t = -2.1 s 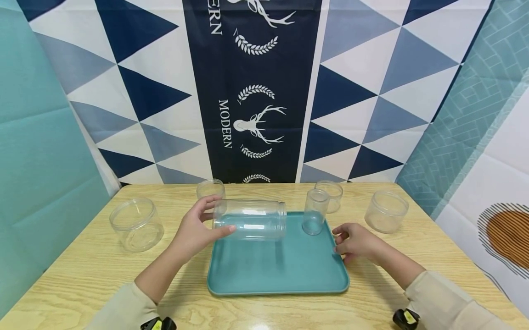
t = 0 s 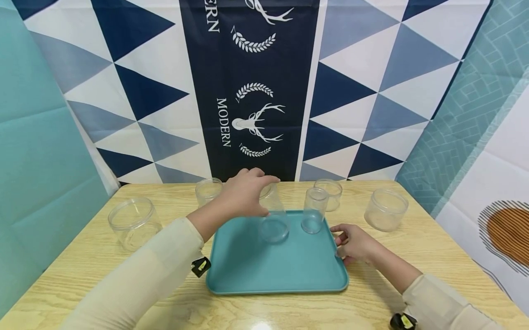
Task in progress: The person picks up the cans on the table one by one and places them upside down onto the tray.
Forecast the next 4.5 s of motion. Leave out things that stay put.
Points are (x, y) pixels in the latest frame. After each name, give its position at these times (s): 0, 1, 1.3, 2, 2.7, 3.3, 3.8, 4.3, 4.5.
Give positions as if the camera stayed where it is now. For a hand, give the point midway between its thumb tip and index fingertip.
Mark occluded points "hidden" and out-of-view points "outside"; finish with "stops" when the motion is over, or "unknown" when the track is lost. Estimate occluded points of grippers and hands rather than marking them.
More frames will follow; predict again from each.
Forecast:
left hand: (283, 197) (298, 198) (300, 198) (300, 198) (299, 194) (288, 194) (271, 199) (255, 212) (249, 217)
right hand: (344, 245) (344, 244) (344, 244) (343, 244) (342, 244) (342, 241) (340, 238) (328, 244) (320, 245)

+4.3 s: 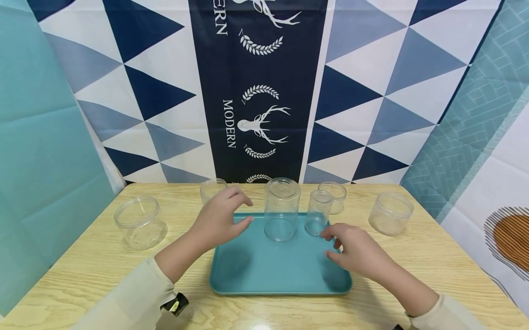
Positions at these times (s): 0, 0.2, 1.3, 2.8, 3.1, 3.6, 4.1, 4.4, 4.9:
left hand: (260, 213) (253, 218) (217, 225) (168, 215) (163, 212) (160, 210) (162, 213) stops
right hand: (332, 246) (324, 247) (277, 240) (240, 249) (233, 248) (225, 244) (219, 239) stops

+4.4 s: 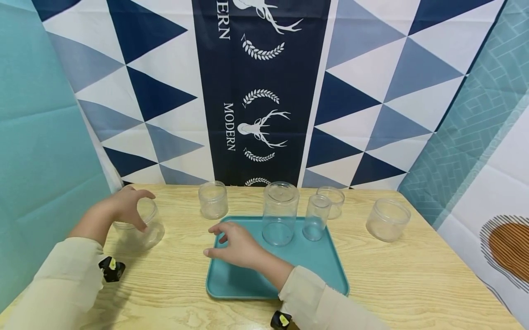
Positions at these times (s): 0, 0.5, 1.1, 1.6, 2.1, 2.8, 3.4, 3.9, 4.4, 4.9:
wide clear plastic jar: (139, 224) (140, 225) (149, 224) (162, 223) (176, 221) (192, 220) (205, 219) (213, 221) (217, 221) (226, 223)
left hand: (159, 214) (160, 215) (167, 214) (176, 213) (185, 214) (199, 216) (210, 219) (218, 222) (220, 221) (213, 221)
right hand: (215, 242) (214, 241) (215, 239) (217, 236) (222, 232) (227, 229) (240, 215) (245, 209) (248, 209) (255, 211)

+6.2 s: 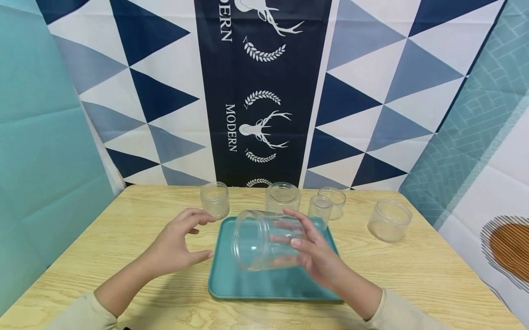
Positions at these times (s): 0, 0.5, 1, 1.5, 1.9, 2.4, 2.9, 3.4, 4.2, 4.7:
wide clear plastic jar: (269, 241) (292, 244) (310, 246) (323, 245) (333, 245) (343, 246) (349, 247) (345, 250) (337, 253) (330, 257)
left hand: (222, 237) (228, 236) (229, 242) (225, 244) (222, 245) (222, 255) (226, 259) stops
right hand: (294, 224) (317, 227) (335, 227) (347, 227) (357, 229) (367, 232) (373, 234) (368, 241) (351, 250) (339, 257)

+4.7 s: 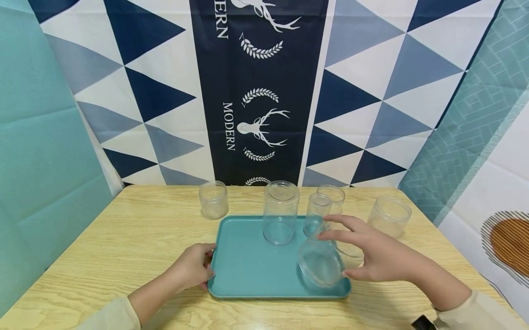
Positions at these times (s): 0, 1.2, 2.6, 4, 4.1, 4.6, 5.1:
left hand: (224, 260) (224, 260) (247, 252) (279, 220) (279, 217) (280, 203) (281, 192)
right hand: (339, 256) (324, 262) (344, 229) (354, 202) (354, 201) (347, 198) (342, 197)

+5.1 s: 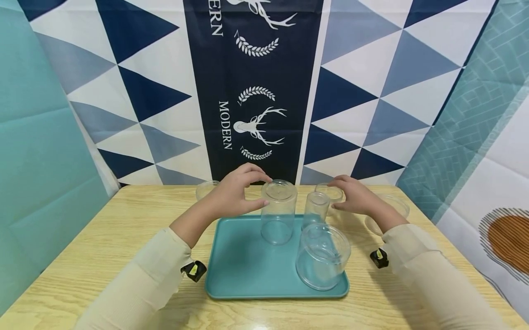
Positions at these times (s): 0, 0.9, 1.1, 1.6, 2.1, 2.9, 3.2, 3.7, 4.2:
short clear plastic jar: (329, 200) (328, 198) (326, 198) (329, 196) (335, 193) (343, 184) (346, 182) (348, 185) (341, 192)
left hand: (277, 192) (282, 178) (282, 175) (284, 173) (285, 173) (280, 174) (278, 177) (274, 184) (270, 195)
right hand: (339, 195) (328, 194) (328, 194) (330, 193) (339, 188) (348, 180) (350, 179) (351, 182) (345, 192)

